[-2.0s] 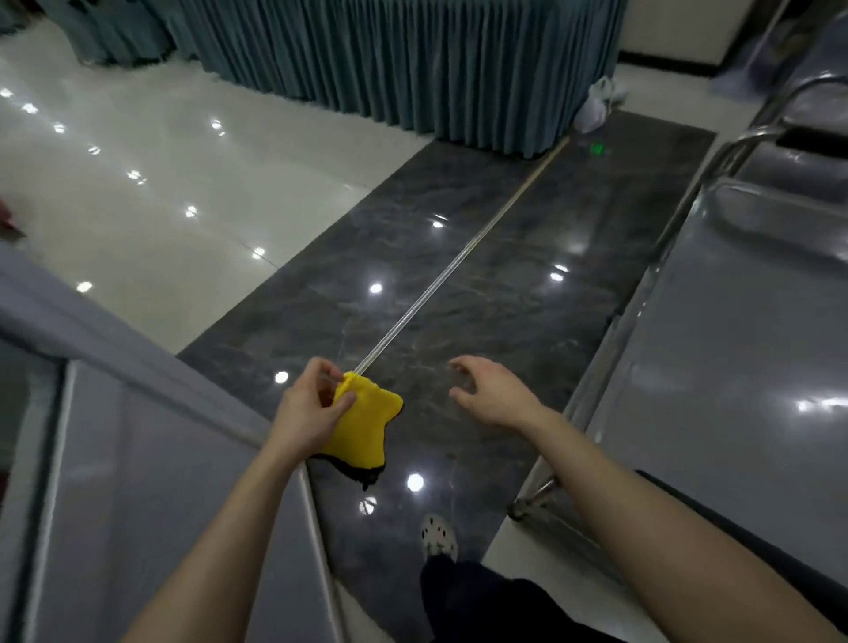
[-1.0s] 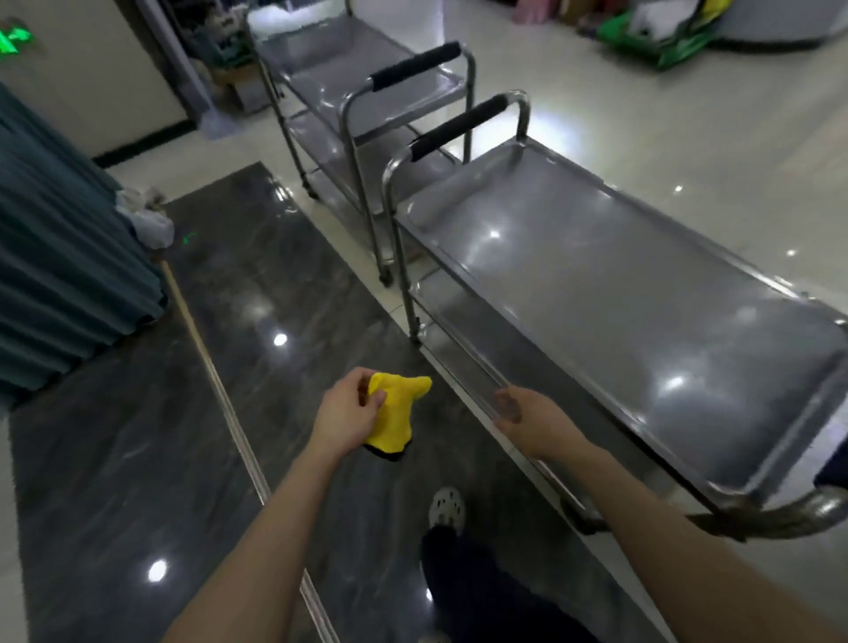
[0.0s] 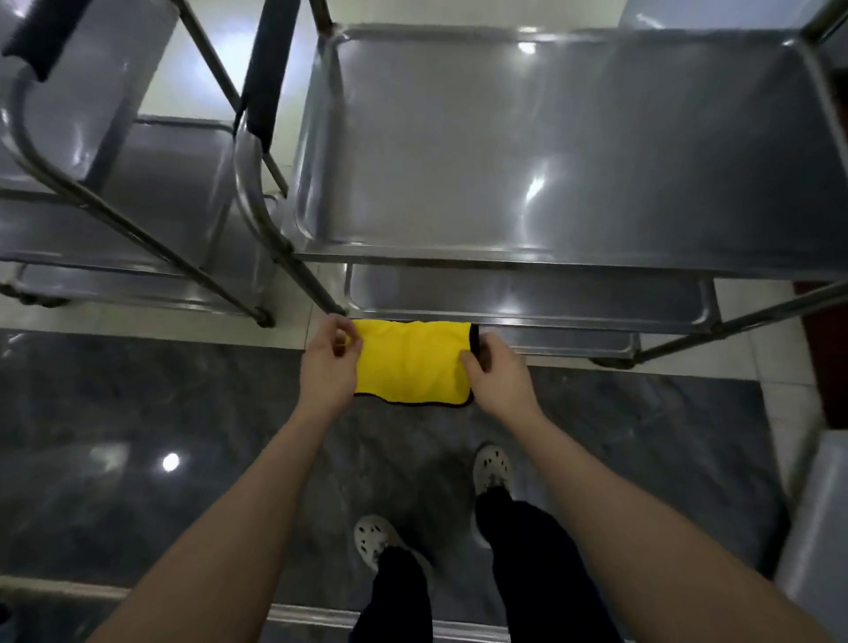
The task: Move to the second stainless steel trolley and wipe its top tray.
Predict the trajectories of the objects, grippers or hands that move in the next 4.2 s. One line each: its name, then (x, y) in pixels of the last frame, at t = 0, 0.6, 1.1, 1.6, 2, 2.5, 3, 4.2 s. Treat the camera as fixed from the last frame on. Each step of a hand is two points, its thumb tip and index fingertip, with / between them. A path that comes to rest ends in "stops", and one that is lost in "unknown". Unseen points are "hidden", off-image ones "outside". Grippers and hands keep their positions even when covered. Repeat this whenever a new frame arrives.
yellow cleaning cloth with black trim: (413, 362) (408, 301) (404, 294) (371, 271) (356, 212) (345, 238) (433, 240) (468, 230)
left hand: (357, 339)/(357, 336) (372, 288)/(381, 283) (338, 287)/(313, 286) (303, 252)/(301, 268) (301, 239)/(292, 255) (288, 230)/(293, 246) (299, 236)/(303, 245) (295, 237)/(299, 246)
right hand: (465, 351)/(470, 344) (439, 302)/(439, 287) (381, 299)/(391, 270) (347, 276)/(360, 247) (330, 215)/(342, 187) (327, 246)/(327, 222) (399, 241)/(427, 211) (442, 230)/(461, 205)

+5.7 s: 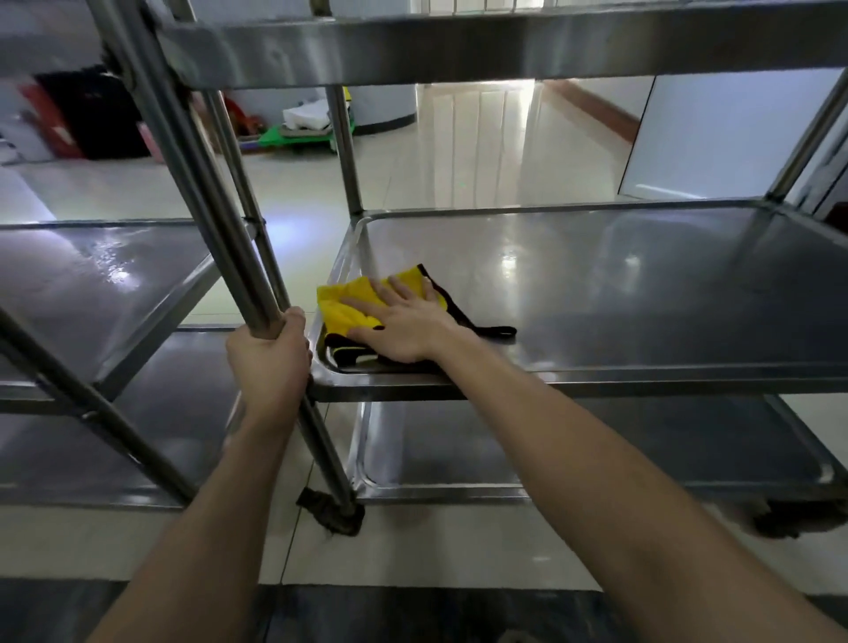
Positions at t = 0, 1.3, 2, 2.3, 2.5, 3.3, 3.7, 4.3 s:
yellow cleaning cloth with black trim: (387, 316) (546, 331) (667, 338) (652, 331) (623, 287) (634, 302) (737, 332) (799, 328)
left hand: (296, 311)/(298, 336) (463, 439)/(428, 353) (561, 301)/(522, 271) (565, 312)/(522, 288) (565, 319)/(527, 295) (573, 306)/(523, 282) (575, 301)/(523, 279) (677, 309)/(628, 276)
right hand: (349, 330)/(348, 297) (524, 340)/(513, 306) (637, 347)/(621, 311) (622, 340)/(603, 297) (593, 292)/(579, 261) (600, 306)/(590, 274) (716, 339)/(691, 303) (772, 330)/(752, 295)

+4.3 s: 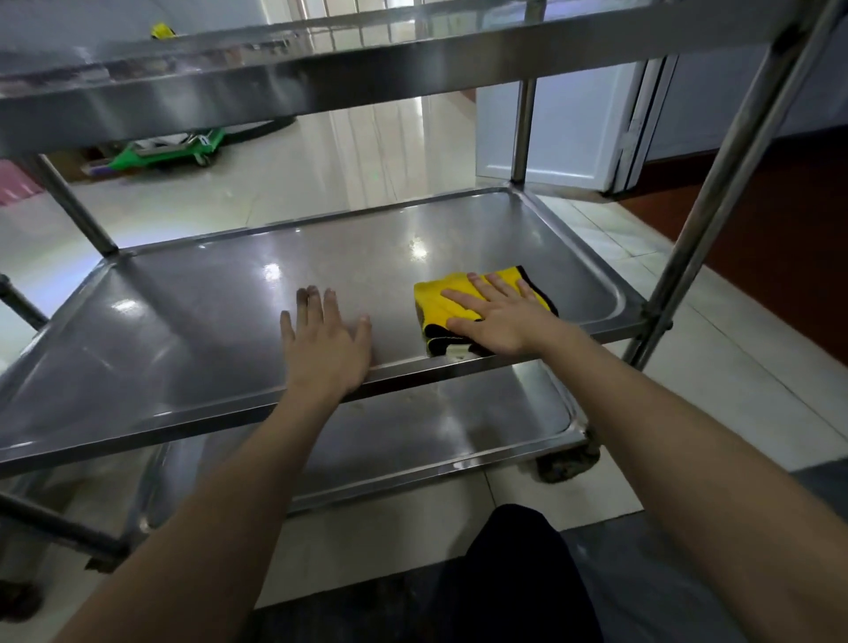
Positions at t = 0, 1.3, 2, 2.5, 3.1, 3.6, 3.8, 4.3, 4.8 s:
yellow cleaning cloth with black trim: (480, 310) (539, 291) (446, 251) (514, 294) (521, 260) (439, 303) (443, 315) (439, 319) (300, 343)
left hand: (361, 314)/(330, 287) (360, 321)/(335, 296) (355, 312)/(350, 308) (355, 309)/(353, 307) (366, 311)/(357, 304) (353, 301)/(348, 297) (361, 299)/(351, 301) (387, 294)/(381, 287) (225, 310)/(229, 305)
right hand: (450, 318)/(449, 285) (515, 296)/(508, 269) (409, 254)/(419, 234) (491, 302)/(483, 273) (484, 262)/(493, 238) (408, 317)/(399, 287) (405, 334)/(400, 297) (476, 288)/(482, 284) (328, 289)/(344, 267)

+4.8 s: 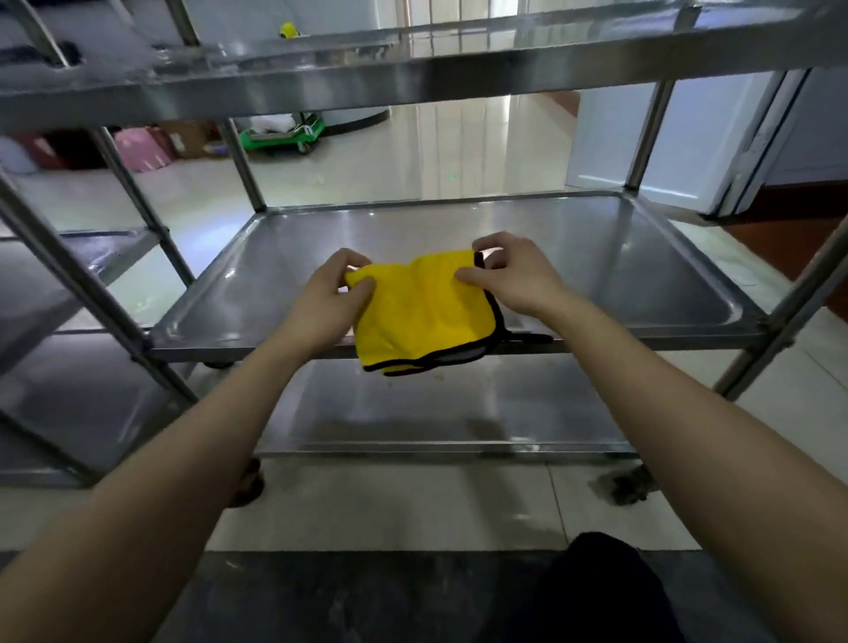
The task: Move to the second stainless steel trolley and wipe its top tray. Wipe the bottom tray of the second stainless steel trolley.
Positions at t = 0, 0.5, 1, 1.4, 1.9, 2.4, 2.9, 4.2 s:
yellow cleaning cloth with black trim: (424, 312) (284, 434) (303, 444) (316, 427) (329, 426) (319, 408) (299, 401) (296, 407)
left hand: (369, 272)/(372, 269) (236, 424)/(254, 407) (273, 415)/(267, 398) (281, 422)/(284, 395) (220, 413)/(215, 395) (226, 392)/(214, 411) (226, 391)/(213, 405) (225, 398)/(208, 409)
right hand: (458, 267)/(471, 249) (328, 404)/(328, 391) (348, 427)/(359, 414) (340, 425)/(358, 413) (291, 442)/(306, 413) (289, 415)/(297, 391) (267, 412)/(273, 386) (263, 422)/(271, 394)

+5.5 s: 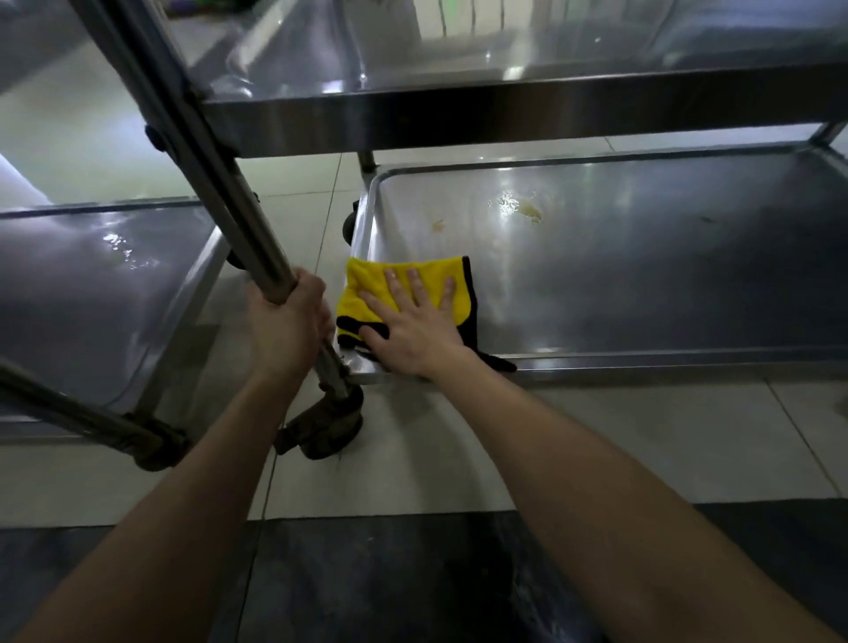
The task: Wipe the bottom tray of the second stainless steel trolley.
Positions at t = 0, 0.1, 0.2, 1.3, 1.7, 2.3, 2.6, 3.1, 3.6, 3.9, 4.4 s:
yellow cleaning cloth with black trim: (408, 306) (416, 315) (438, 318) (618, 316) (718, 299) (680, 286) (838, 293) (797, 289) (833, 292) (808, 286) (791, 287)
left hand: (319, 287)/(304, 298) (319, 286)/(303, 297) (318, 287)/(309, 296) (561, 377)/(539, 313) (592, 370)/(546, 314) (646, 369)/(604, 298) (654, 369)/(608, 299) (650, 368)/(605, 296) (787, 337)/(716, 290) (763, 334)/(715, 286) (754, 335)/(712, 286)
right hand: (363, 328)/(366, 287) (374, 338)/(372, 300) (400, 339)/(394, 304) (572, 332)/(571, 290) (694, 285)/(709, 248) (629, 284)/(629, 252) (780, 273)/(793, 250) (749, 276)/(747, 249) (775, 282)/(768, 254) (768, 285)/(752, 254) (747, 293)/(728, 262)

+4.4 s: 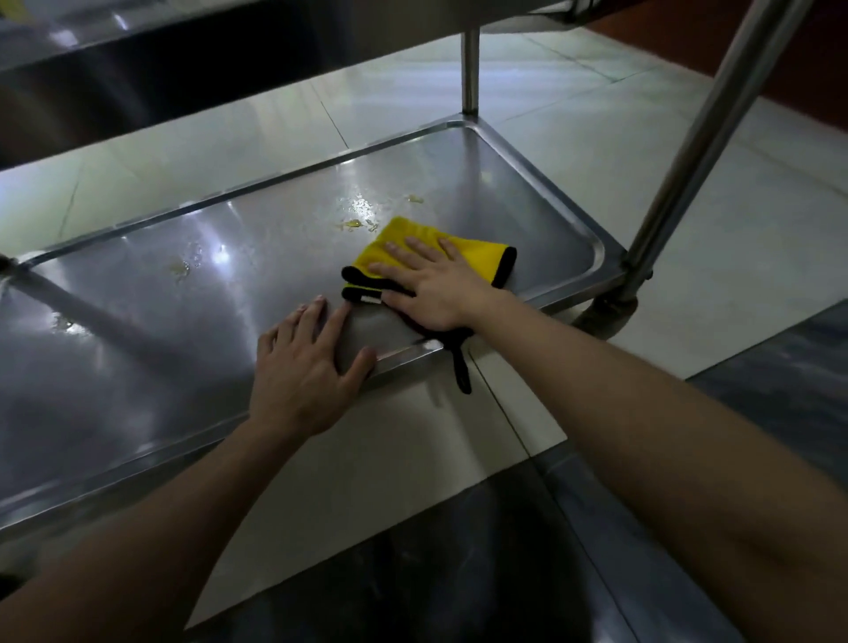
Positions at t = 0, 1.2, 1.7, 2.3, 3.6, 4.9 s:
yellow cleaning cloth with black trim: (427, 273) (434, 260) (444, 300) (377, 286) (197, 406) (172, 448)
left hand: (368, 346)/(345, 299) (371, 347)/(344, 301) (320, 342)/(302, 307) (214, 388)/(193, 386) outside (37, 541)/(31, 544)
right hand: (381, 295)/(372, 265) (387, 278)/(382, 244) (404, 331)/(388, 290) (326, 303)/(321, 267) (111, 469)/(128, 402) (183, 476)/(97, 473)

